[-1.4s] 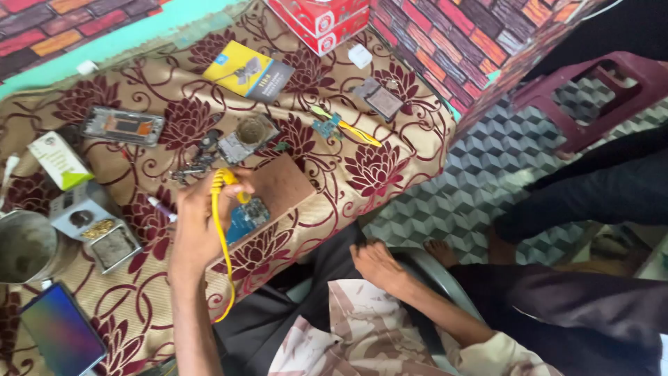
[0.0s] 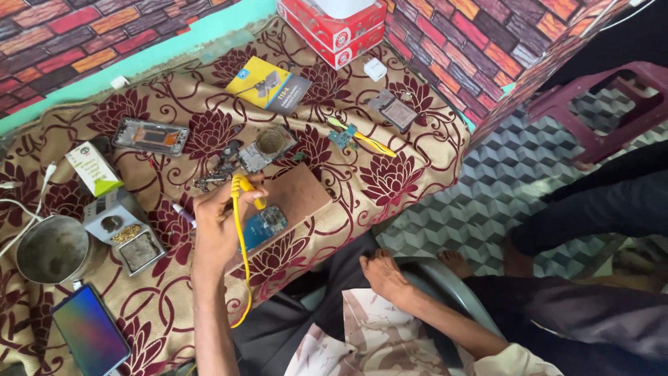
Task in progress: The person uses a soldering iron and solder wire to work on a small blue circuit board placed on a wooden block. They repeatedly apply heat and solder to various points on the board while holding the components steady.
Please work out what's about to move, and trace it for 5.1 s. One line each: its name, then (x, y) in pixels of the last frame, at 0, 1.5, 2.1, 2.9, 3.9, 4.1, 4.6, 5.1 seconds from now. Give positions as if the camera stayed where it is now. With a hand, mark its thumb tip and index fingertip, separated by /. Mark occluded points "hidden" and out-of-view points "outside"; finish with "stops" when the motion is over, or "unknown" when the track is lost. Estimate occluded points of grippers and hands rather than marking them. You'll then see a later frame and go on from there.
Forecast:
yellow soldering iron: (253, 195) (256, 200) (258, 197) (260, 201) (348, 221) (366, 203) (322, 139) (317, 144)
left hand: (258, 190)/(264, 185) (262, 199)/(266, 191) (262, 193)/(267, 185) (260, 199)/(268, 192) (366, 241)/(366, 215) (382, 240)/(371, 216) (224, 248)/(213, 249) (232, 248)/(224, 258)
right hand: (375, 270)/(367, 261) (341, 142)/(338, 145) (331, 159)/(326, 145) (371, 130)/(379, 122) (349, 234)/(356, 214) (365, 213)/(377, 201) (319, 137)/(315, 134) (312, 145)/(310, 139)

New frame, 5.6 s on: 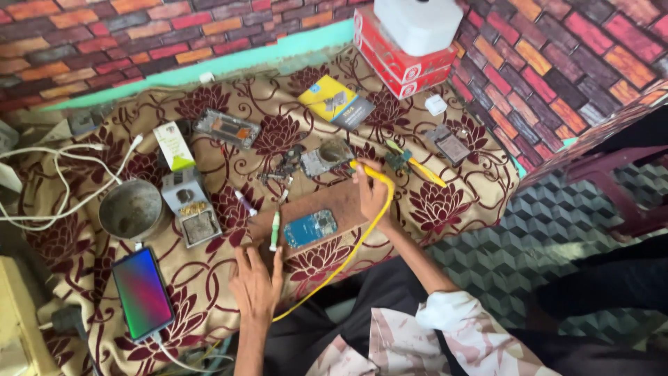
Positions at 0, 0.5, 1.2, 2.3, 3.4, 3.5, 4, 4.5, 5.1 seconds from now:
yellow soldering iron: (364, 169) (402, 190) (394, 200) (393, 217) (397, 221) (397, 222) (397, 223) (400, 218) (402, 213)
green screwdriver with white cap: (276, 227) (244, 230) (255, 233) (258, 240) (263, 239) stops
left hand: (278, 250)/(258, 242) (233, 241)/(231, 239) (240, 237)/(243, 221) (250, 253)/(242, 234) (255, 257)/(245, 236) (254, 258)/(245, 237) (258, 257)/(248, 237) (257, 256)/(247, 237) (263, 254)/(255, 235)
right hand: (360, 168)/(359, 159) (407, 190)/(406, 184) (412, 193)/(395, 192) (399, 212)/(390, 211) (406, 216)/(397, 217) (407, 216)/(398, 218) (409, 220)/(399, 216) (415, 214)/(403, 213) (410, 204)/(400, 210)

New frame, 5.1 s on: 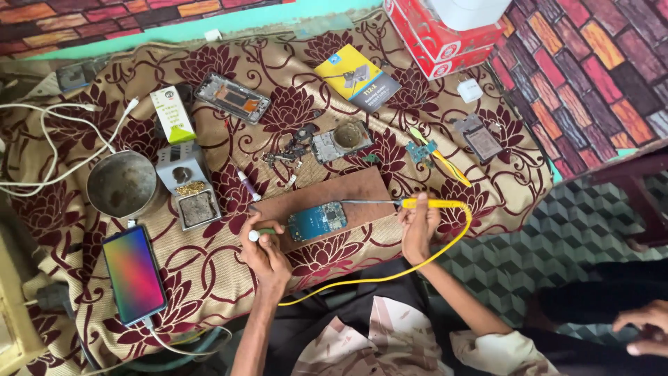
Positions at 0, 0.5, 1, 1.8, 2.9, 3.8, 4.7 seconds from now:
yellow soldering iron: (413, 203) (416, 190) (411, 192) (405, 190) (377, 181) (431, 181) (393, 145)
left hand: (265, 235)/(258, 214) (269, 232)/(264, 211) (276, 229)/(273, 208) (276, 230)/(272, 211) (272, 230)/(272, 212) (267, 222)/(266, 206) (262, 224)/(265, 211)
right hand: (424, 194)/(411, 199) (424, 179)/(418, 188) (420, 181)/(412, 190) (409, 178)/(406, 186) (355, 178)/(373, 193) (438, 178)/(436, 172) (394, 143)/(388, 144)

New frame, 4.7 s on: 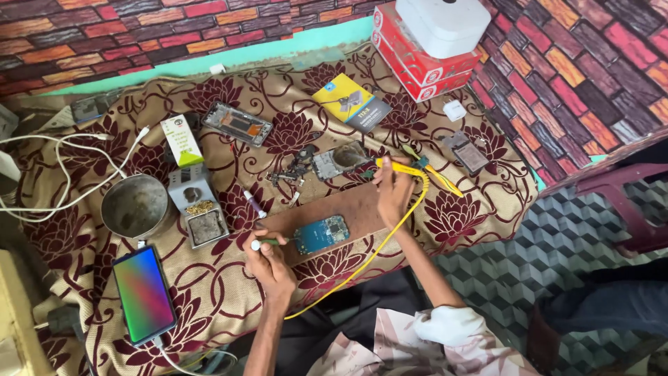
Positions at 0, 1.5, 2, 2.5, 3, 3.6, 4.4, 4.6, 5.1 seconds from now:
yellow soldering iron: (387, 164) (397, 221) (393, 223) (369, 200) (368, 168) (368, 196) (373, 181) (373, 200) (384, 222)
right hand: (388, 161)/(382, 163) (405, 216)/(397, 216) (394, 215)/(394, 219) (356, 197)/(372, 204) (352, 174)/(367, 166) (349, 196)/(360, 190) (355, 183)/(363, 179) (355, 198)/(362, 205) (381, 213)/(388, 225)

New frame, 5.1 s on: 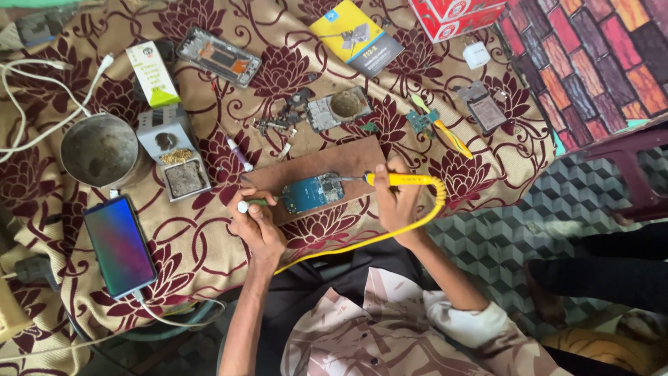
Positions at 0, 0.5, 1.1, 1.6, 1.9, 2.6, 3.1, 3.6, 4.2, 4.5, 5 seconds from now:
yellow soldering iron: (382, 180) (387, 128) (382, 138) (410, 167) (399, 173) (392, 177) (397, 174) (399, 174) (407, 180) (405, 192) (395, 211)
green screwdriver with white cap: (258, 203) (256, 203) (255, 203) (250, 202) (244, 204) (240, 206) (245, 202) (252, 200) (259, 200) (266, 201) (258, 211)
left hand: (254, 203)/(251, 189) (252, 204)/(251, 192) (253, 205)/(252, 193) (248, 205)/(246, 192) (239, 207)/(239, 192) (235, 210)/(237, 196) (240, 204)/(240, 191) (247, 201)/(246, 189) (255, 202)/(253, 188) (262, 204)/(259, 188) (255, 212)/(254, 199)
right hand: (380, 170)/(386, 183) (383, 120)/(385, 124) (378, 136)/(380, 133) (418, 165)/(409, 161) (407, 173)/(395, 169) (395, 175)/(384, 174) (401, 170)/(391, 170) (402, 169)/(392, 170) (406, 176)/(404, 174) (402, 186)/(405, 185) (385, 201)/(394, 201)

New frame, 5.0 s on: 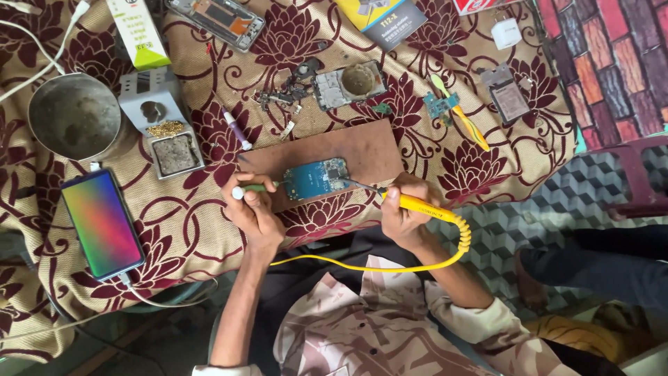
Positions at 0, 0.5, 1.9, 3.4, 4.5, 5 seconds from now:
yellow soldering iron: (399, 198) (389, 155) (374, 168) (381, 100) (392, 152) (389, 153)
green screwdriver with white cap: (255, 189) (260, 180) (248, 160) (227, 165) (234, 167) (242, 167)
left hand: (252, 191)/(250, 175) (256, 183)/(256, 166) (242, 158)/(241, 141) (217, 166)/(215, 138) (226, 170)/(220, 142) (235, 167)/(227, 142)
right hand: (390, 187)/(399, 188) (376, 147)/(383, 156) (370, 165)/(371, 162) (377, 95)/(374, 93) (398, 142)/(390, 143) (388, 146)/(389, 147)

